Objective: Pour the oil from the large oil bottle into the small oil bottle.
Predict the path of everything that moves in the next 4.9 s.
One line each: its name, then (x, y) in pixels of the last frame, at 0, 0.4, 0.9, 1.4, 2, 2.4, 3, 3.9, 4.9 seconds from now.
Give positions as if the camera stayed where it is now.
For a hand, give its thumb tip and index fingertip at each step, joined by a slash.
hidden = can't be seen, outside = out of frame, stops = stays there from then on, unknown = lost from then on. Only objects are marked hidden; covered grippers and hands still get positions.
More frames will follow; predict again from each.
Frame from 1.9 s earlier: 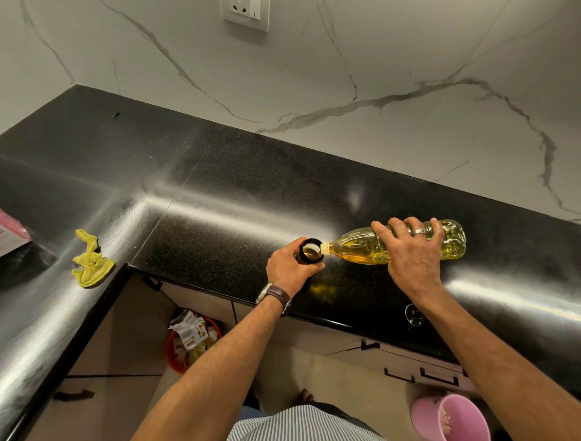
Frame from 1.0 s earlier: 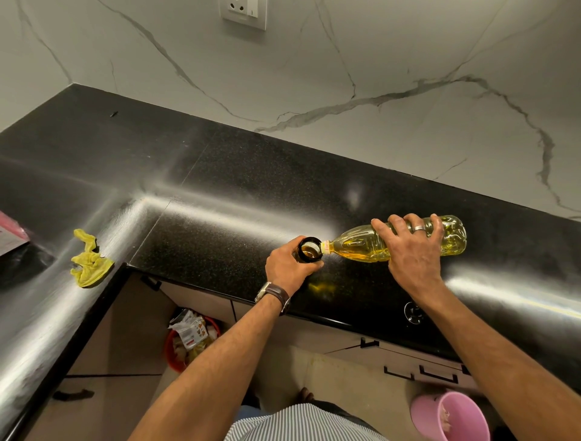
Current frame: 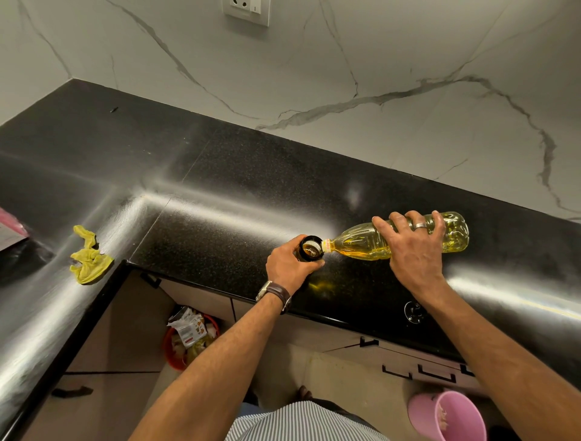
large clear plastic oil bottle: (398, 237) (398, 237) (397, 237) (398, 235) (397, 233) (398, 231) (398, 228) (395, 221) (386, 209)
right hand: (400, 250)/(383, 217) (400, 251)/(383, 217) (399, 250)/(382, 216) (400, 249)/(382, 215) (399, 247)/(381, 214) (397, 245)/(381, 212) (396, 244)/(379, 211) (402, 237)/(374, 205) (389, 224)/(360, 199)

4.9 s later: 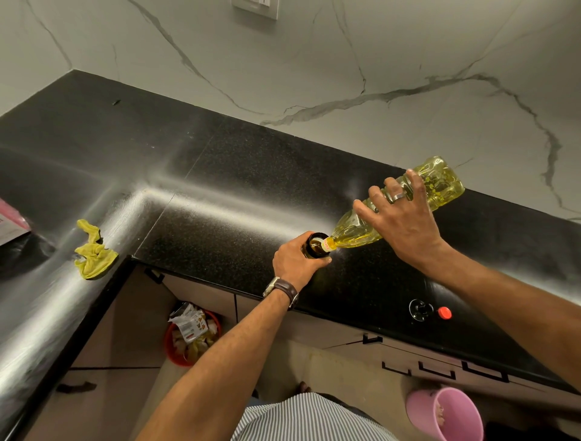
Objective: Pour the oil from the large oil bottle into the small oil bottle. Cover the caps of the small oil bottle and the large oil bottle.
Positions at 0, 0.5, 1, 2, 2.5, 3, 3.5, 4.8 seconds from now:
large clear plastic oil bottle: (396, 206) (397, 202) (397, 203) (398, 205) (404, 220) (399, 251) (405, 248) (409, 262)
right hand: (398, 222)/(370, 196) (402, 218)/(373, 192) (400, 220)/(371, 193) (401, 226)/(374, 196) (407, 241)/(384, 204) (400, 267)/(393, 228) (381, 264)/(415, 233) (418, 311)/(426, 301)

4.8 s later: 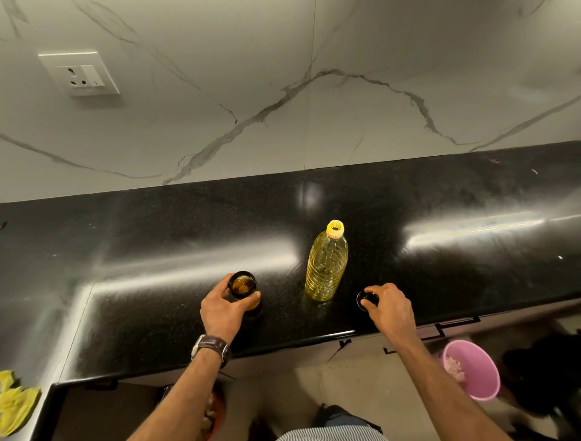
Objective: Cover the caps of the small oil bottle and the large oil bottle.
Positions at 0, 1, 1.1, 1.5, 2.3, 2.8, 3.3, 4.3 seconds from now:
small oil bottle with black collar: (242, 287) (244, 299) (244, 299) (244, 298) (249, 301) stops
black bottle cap: (368, 300) (243, 289) stops
red bottle cap: (390, 289) (390, 289) (390, 289) (390, 289) (391, 288) (372, 255) (337, 225) (336, 230)
left hand: (259, 297)/(240, 275) (259, 307)/(248, 286) (259, 306)/(248, 286) (257, 306)/(245, 283) (340, 319)/(311, 298) (346, 283)/(299, 259) (350, 247)/(326, 224) (350, 249)/(328, 226)
right hand: (362, 301)/(367, 288) (236, 289)/(246, 283) (237, 290)/(246, 283) (238, 294)/(246, 276) (385, 292)/(394, 278) (369, 262)/(365, 247) (337, 234)/(324, 223) (333, 235)/(320, 225)

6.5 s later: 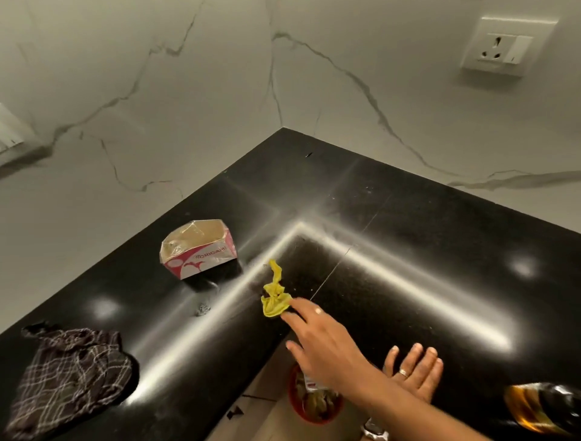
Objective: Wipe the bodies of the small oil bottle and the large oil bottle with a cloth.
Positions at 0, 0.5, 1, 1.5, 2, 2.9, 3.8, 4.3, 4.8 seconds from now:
yellow cloth: (275, 295) (272, 302) outside (567, 392) (562, 384) (571, 415) (575, 424) outside (547, 385)
right hand: (274, 326)/(269, 293) (288, 300)/(278, 296) outside outside outside outside outside outside (571, 369)/(554, 350)

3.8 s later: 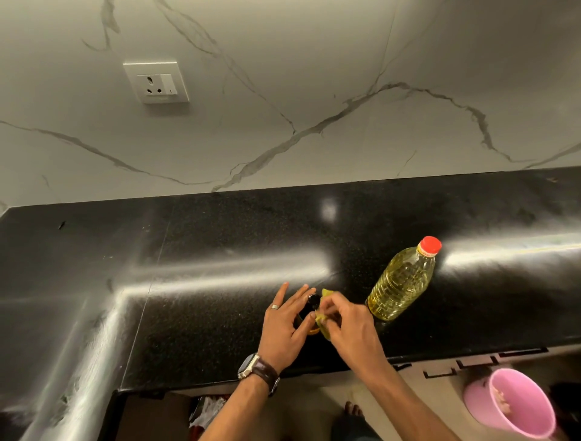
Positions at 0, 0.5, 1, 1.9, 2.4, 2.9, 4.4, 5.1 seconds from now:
yellow cloth: (324, 312) (324, 294) (304, 300) (310, 306) (328, 299) (332, 305) (325, 323) (330, 318)
right hand: (323, 318)/(319, 306) (330, 297)/(322, 277) (297, 286)/(289, 279) (323, 314)/(322, 292) (333, 304)/(335, 292) (332, 310)/(334, 295) (328, 325)/(330, 315) (327, 324)/(327, 315)

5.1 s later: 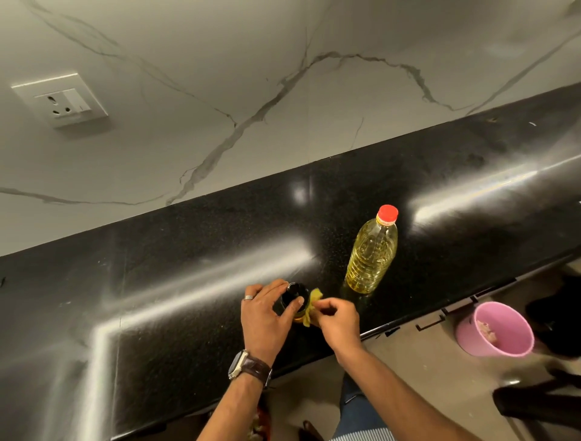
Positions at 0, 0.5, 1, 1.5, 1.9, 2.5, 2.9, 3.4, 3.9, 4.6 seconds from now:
yellow cloth: (311, 306) (315, 306) (290, 277) (313, 299) (310, 308) (333, 331) (333, 331) (314, 299) (298, 290) (307, 304)
left hand: (299, 299)/(287, 286) (299, 299)/(287, 286) (300, 299)/(288, 284) (299, 298)/(287, 285) (300, 298)/(288, 285) (298, 317)/(305, 280) (313, 300)/(293, 285) (292, 309)/(291, 286) (292, 308)/(292, 289) (291, 304)/(287, 285)
right hand: (310, 313)/(308, 304) (308, 314)/(309, 309) (307, 282)/(292, 277) (312, 308)/(307, 304) (316, 313)/(320, 305) (338, 341)/(341, 330) (337, 337)/(339, 328) (315, 307)/(311, 294) (309, 296)/(297, 283) (308, 306)/(305, 297)

